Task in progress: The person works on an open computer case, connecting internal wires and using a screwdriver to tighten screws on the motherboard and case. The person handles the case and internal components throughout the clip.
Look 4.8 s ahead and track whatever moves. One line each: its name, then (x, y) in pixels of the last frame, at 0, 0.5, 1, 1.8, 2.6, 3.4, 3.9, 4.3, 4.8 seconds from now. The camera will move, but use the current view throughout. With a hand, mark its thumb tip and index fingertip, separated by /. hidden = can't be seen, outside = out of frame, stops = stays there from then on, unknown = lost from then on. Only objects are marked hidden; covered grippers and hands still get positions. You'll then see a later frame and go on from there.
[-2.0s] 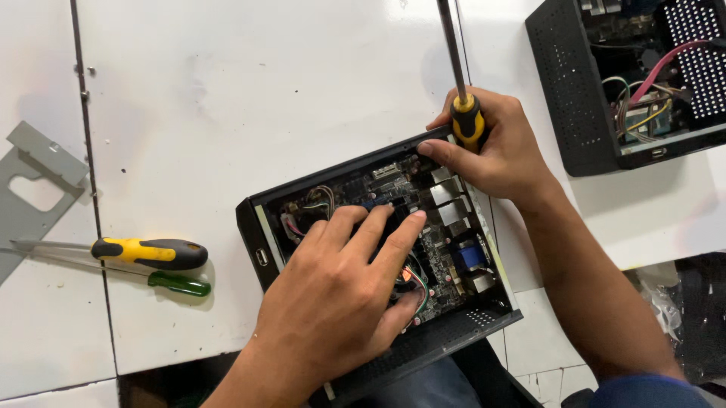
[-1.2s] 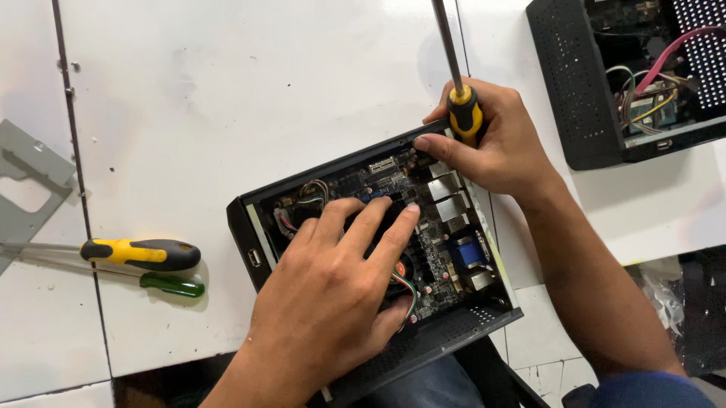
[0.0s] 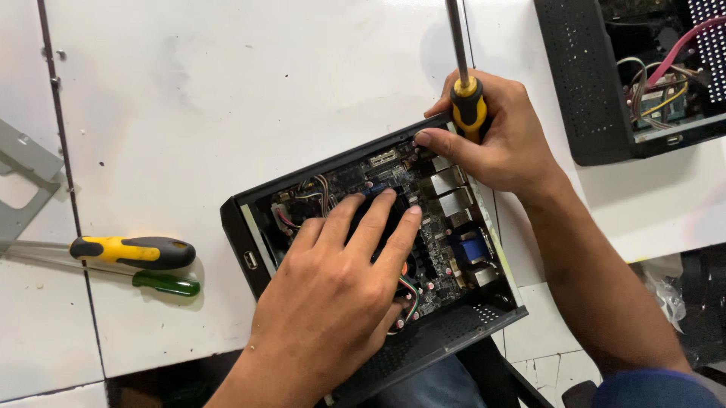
left hand: (397, 298)/(414, 211) (402, 293)/(411, 210) (401, 294)/(413, 217) (403, 280)/(411, 217) (402, 281)/(412, 218) (401, 290)/(409, 215) (405, 299)/(408, 218) (404, 281)/(410, 221) (404, 290)/(410, 220)

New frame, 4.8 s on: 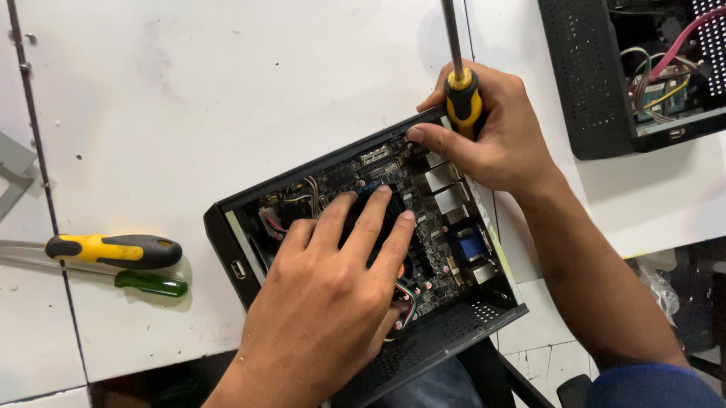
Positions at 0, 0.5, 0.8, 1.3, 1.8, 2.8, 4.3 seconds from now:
open black computer case with motherboard: (366, 252) (368, 251) (368, 252) (369, 252) (361, 249) (387, 251) (410, 193)
large yellow and black screwdriver: (459, 79) (460, 80) (460, 79) (457, 81) (465, 82) (466, 72) (498, 83)
left hand: (401, 287)/(408, 215) (400, 286)/(407, 214) (398, 301)/(412, 208) (405, 288)/(413, 214) (377, 263)/(407, 217) (386, 275)/(410, 216) (197, 146)/(172, 79)
right hand: (409, 132)/(429, 112) (410, 133)/(430, 112) (409, 133)/(430, 112) (405, 132)/(423, 115) (409, 131)/(431, 112) (412, 126)/(435, 104) (459, 125)/(474, 110)

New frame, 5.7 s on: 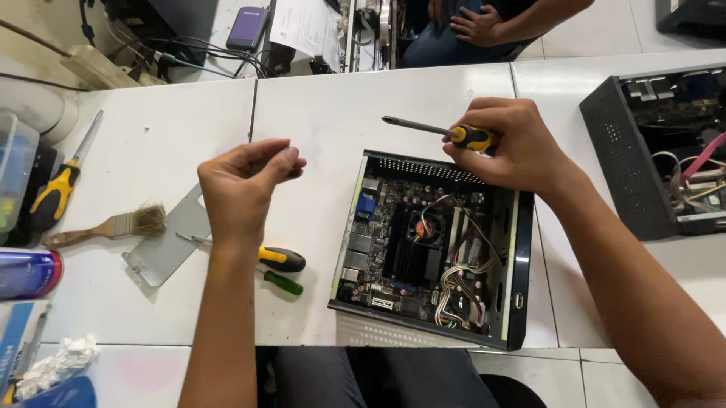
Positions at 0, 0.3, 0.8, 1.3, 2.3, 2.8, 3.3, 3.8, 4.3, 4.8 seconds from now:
large yellow and black screwdriver: (456, 135) (468, 116) (454, 113) (443, 127) (455, 150) (456, 147) (450, 147) stops
small silver screw: hidden hidden hidden (332, 181) (343, 184) hidden hidden hidden (292, 172) (292, 172)
left hand: (298, 151)/(288, 143) (323, 161)/(312, 149) (330, 185)/(327, 175) (337, 192)/(325, 176) (345, 191)/(337, 172) (328, 181)/(326, 166) (273, 187)/(286, 177) (347, 186)/(349, 165) (258, 167)/(260, 138) (225, 154)/(238, 159)
right hand: (445, 144)/(445, 141) (474, 148)/(472, 108) (465, 141)/(467, 109) (473, 146)/(481, 115) (487, 144)/(507, 111) (488, 142)/(506, 110) (477, 144)/(498, 114) stops

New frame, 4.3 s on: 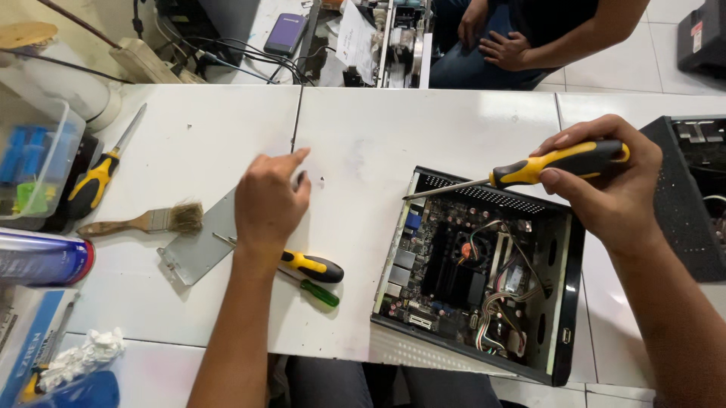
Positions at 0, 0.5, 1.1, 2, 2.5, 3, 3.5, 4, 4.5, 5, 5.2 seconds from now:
large yellow and black screwdriver: (508, 176) (508, 177) (515, 177) (496, 196) (493, 193) (495, 186) (528, 165) (555, 153) (553, 160) stops
small silver screw: hidden hidden hidden (369, 224) (375, 220) (380, 218) (398, 192) (431, 177) (441, 188) stops
left hand: (301, 176)/(306, 148) (266, 159)/(277, 166) (346, 192)/(338, 168) (367, 230)/(365, 219) (378, 234)/(370, 221) (386, 235)/(376, 216) (411, 239)/(384, 188) (479, 379)/(497, 249) (494, 375)/(494, 246) (456, 306)/(491, 243) (459, 311)/(487, 242)
right hand: (538, 173)/(562, 147) (539, 172)/(563, 147) (544, 173)/(566, 148) (539, 195)/(555, 164) (535, 188)/(549, 161) (546, 170)/(550, 152) (582, 147)/(586, 136) (607, 134)/(633, 122) (594, 141)/(622, 124) (597, 146)/(627, 123) (593, 147)/(621, 126)

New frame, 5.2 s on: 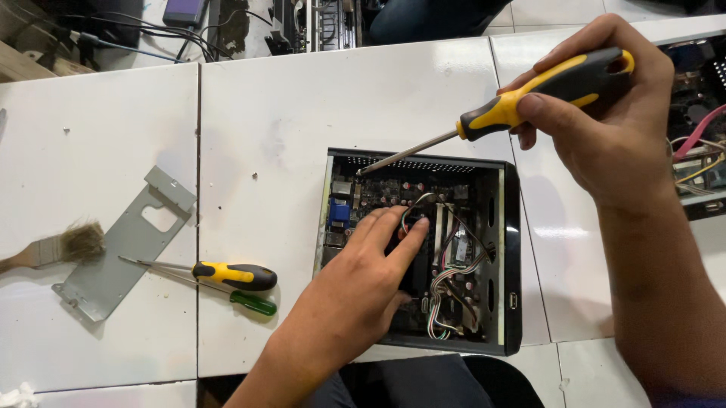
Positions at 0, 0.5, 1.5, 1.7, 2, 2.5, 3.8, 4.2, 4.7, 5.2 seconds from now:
large yellow and black screwdriver: (476, 124) (469, 127) (461, 131) (459, 133) (456, 136) (455, 139) (430, 133) (426, 138) (427, 138) (436, 139)
small silver screw: (360, 172) (356, 176) (354, 178) (355, 179) (355, 181) (357, 184) (323, 171) (319, 176) (319, 177) (325, 175)
left hand: (404, 297)/(423, 220) (406, 290)/(423, 222) (403, 296)/(433, 215) (407, 302)/(428, 212) (407, 304)/(424, 208) (406, 300)/(421, 207) (396, 298)/(405, 203) (389, 302)/(426, 206) (393, 307)/(420, 206) (396, 308)/(419, 207)
right hand: (518, 98)/(547, 68) (508, 110)/(534, 75) (497, 114)/(522, 80) (494, 115)/(518, 82) (489, 119)/(517, 84) (486, 122)/(513, 89) (461, 114)/(483, 99) (457, 120)/(480, 105) (460, 119)/(480, 104) (468, 118)/(496, 103)

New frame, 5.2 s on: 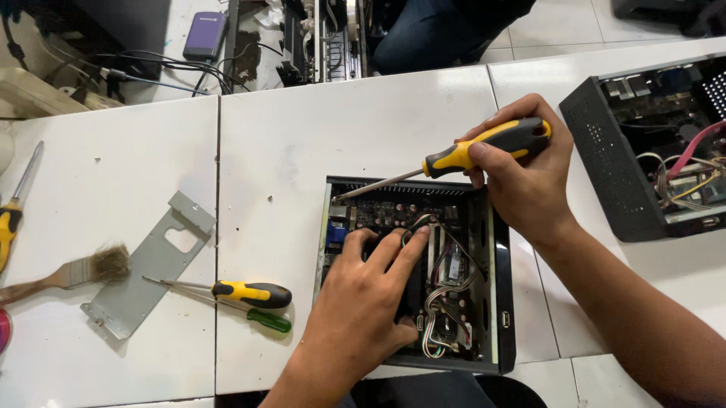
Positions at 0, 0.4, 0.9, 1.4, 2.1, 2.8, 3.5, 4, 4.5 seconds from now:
large yellow and black screwdriver: (439, 163) (443, 165) (446, 174) (440, 179) (437, 181) (436, 182) (437, 182) (435, 185) (425, 186)
small silver screw: (337, 198) (342, 199) (361, 200) (356, 205) hidden hidden hidden hidden hidden
left hand: (405, 324)/(425, 227) (405, 321)/(427, 228) (403, 321)/(425, 243) (412, 333)/(427, 239) (420, 335)/(423, 237) (423, 338)/(421, 237) (421, 342)/(419, 237) (420, 340)/(419, 238) (423, 337)/(419, 236)
right hand: (468, 144)/(494, 130) (471, 146)/(499, 132) (467, 155)/(496, 139) (462, 164)/(490, 144) (461, 167)/(486, 147) (459, 165)/(489, 147) (462, 167)/(491, 150) (460, 171)/(488, 149) (448, 169)/(481, 148)

